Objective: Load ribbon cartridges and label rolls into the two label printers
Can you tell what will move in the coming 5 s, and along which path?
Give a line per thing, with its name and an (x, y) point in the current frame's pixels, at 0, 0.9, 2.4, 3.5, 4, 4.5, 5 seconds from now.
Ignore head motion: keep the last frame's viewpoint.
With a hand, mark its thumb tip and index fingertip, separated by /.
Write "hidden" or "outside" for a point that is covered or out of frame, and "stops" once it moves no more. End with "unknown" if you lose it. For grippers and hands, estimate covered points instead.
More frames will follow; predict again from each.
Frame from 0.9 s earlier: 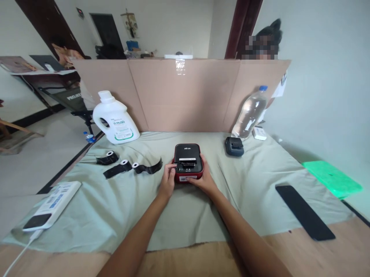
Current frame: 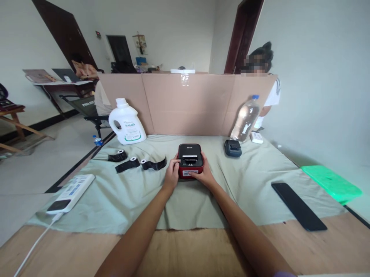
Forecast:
black ribbon roll: (152, 164) (152, 164) (152, 164) (152, 164) (152, 164) (160, 153) (190, 162)
left hand: (177, 162)/(180, 162) (176, 161)/(180, 162) (178, 163)/(182, 160) (179, 161)/(183, 160) (182, 161)/(184, 159) (178, 164)/(182, 159) (184, 169)/(187, 161)
right hand: (189, 173)/(201, 151) (188, 172)/(201, 150) (189, 154)/(187, 155) (149, 148)/(150, 142) (140, 158)/(141, 154) (162, 142)/(166, 144) (191, 151)/(191, 151)

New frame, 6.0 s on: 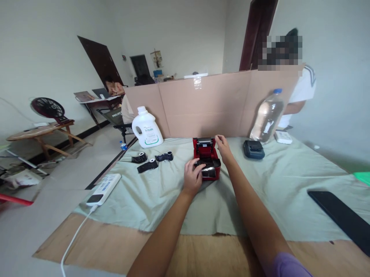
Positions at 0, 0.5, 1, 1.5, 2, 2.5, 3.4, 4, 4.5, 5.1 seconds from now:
red and black label printer: (206, 162) (206, 161) (207, 162) (205, 163) (205, 163) (205, 163) (205, 163) (163, 145) (158, 148) (156, 148)
bluish-black ribbon roll: (165, 156) (165, 156) (165, 156) (165, 156) (168, 156) (166, 154) (160, 173) (160, 173) (160, 173) (159, 168)
left hand: (200, 170)/(205, 165) (199, 170)/(203, 165) (199, 167)/(199, 161) (188, 164)/(187, 158) (168, 157)/(170, 153) (171, 156)/(168, 151) (192, 161)/(196, 158) (153, 142)/(156, 137) (148, 143)/(149, 142) (164, 167)/(158, 166)

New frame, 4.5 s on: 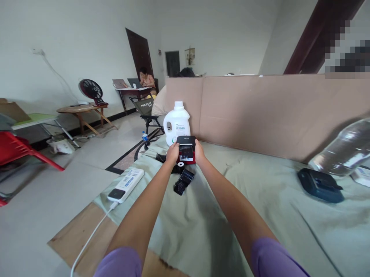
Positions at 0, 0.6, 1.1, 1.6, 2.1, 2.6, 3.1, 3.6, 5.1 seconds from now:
small dark blue label printer: (320, 185) (318, 186) (320, 182) (316, 182) (251, 185) (244, 194) (245, 197) stops
bluish-black ribbon roll: (184, 181) (185, 174) (190, 175) (192, 176) (189, 184) (192, 184) stops
left hand: (178, 143)/(178, 141) (194, 177)/(186, 172) (197, 183)/(194, 172) (198, 181)/(196, 171) (213, 185)/(213, 178) (226, 203)/(232, 189) (228, 205)/(232, 189) (226, 205)/(233, 189) (233, 190)/(234, 174)

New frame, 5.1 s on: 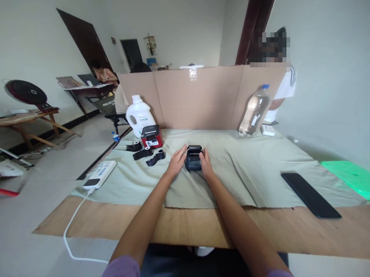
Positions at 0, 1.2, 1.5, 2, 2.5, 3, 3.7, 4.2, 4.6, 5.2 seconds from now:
black ribbon roll: (143, 153) (143, 153) (143, 153) (143, 153) (143, 153) (143, 153) (143, 153) (146, 153) (138, 144) (191, 151)
white roll with black strip: hidden (186, 145) (124, 156) (128, 161) (132, 162) (132, 159) (139, 162) stops
left hand: (185, 154)/(186, 144) (185, 147)/(184, 141) (128, 157)/(122, 156) (133, 160)/(131, 163) (130, 159)/(131, 160) (134, 161)/(129, 156) (133, 164)/(128, 154) (148, 150)/(148, 146) (142, 145)/(139, 140) (191, 152)/(190, 148)
right hand: (200, 152)/(204, 147) (204, 151)/(205, 147) (204, 151)/(204, 147) (203, 152)/(203, 148) (203, 152)/(202, 149) (203, 152)/(202, 149) (203, 152)/(202, 149) (203, 152)/(202, 149) (203, 152)/(202, 149) (195, 152)/(193, 151)

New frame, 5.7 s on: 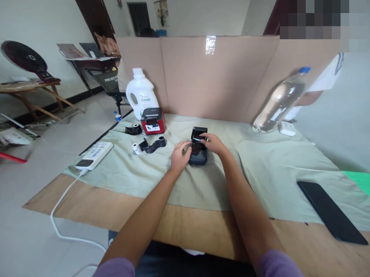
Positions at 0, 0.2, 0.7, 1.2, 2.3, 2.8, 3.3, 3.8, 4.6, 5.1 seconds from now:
small dark blue label printer: (198, 152) (198, 153) (199, 153) (199, 152) (198, 153) (197, 152) (198, 151) (224, 139) (252, 135) (252, 137)
left hand: (189, 148)/(193, 144) (191, 155)/(199, 150) (194, 153)/(200, 149) (195, 151)/(201, 149) (190, 144)/(190, 138) (192, 146)/(191, 139) (190, 147)/(192, 141) (193, 150)/(194, 144) (193, 150)/(195, 146) (141, 117)/(138, 114)
right hand: (202, 140)/(197, 137) (202, 141)/(197, 139) (202, 143)/(194, 140) (201, 143)/(198, 141) (204, 145)/(204, 141) (204, 147)/(204, 143) (194, 159)/(204, 147) (216, 148)/(230, 137) (243, 138)/(269, 130) (172, 128)/(174, 119)

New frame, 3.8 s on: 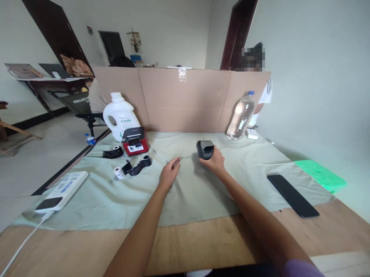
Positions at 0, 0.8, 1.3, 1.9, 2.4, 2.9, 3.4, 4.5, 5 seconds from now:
red and black label printer: (135, 142) (135, 142) (135, 142) (145, 132) (187, 156) (188, 159) stops
small dark blue label printer: (205, 149) (228, 143) stops
left hand: (180, 164)/(180, 158) (179, 164)/(181, 159) (122, 139)/(119, 135) (134, 131)/(136, 129) (178, 161)/(174, 152) (179, 165)/(173, 155) (179, 166)/(177, 158) (176, 160)/(176, 165) (176, 162)/(178, 160)
right hand: (200, 159)/(210, 147) (221, 146)/(239, 137) (156, 146)/(157, 137) (146, 144)/(157, 123) (189, 170)/(200, 146) (190, 172)/(201, 149) (189, 172)/(201, 149) (192, 172)/(197, 153) (191, 171)/(200, 149)

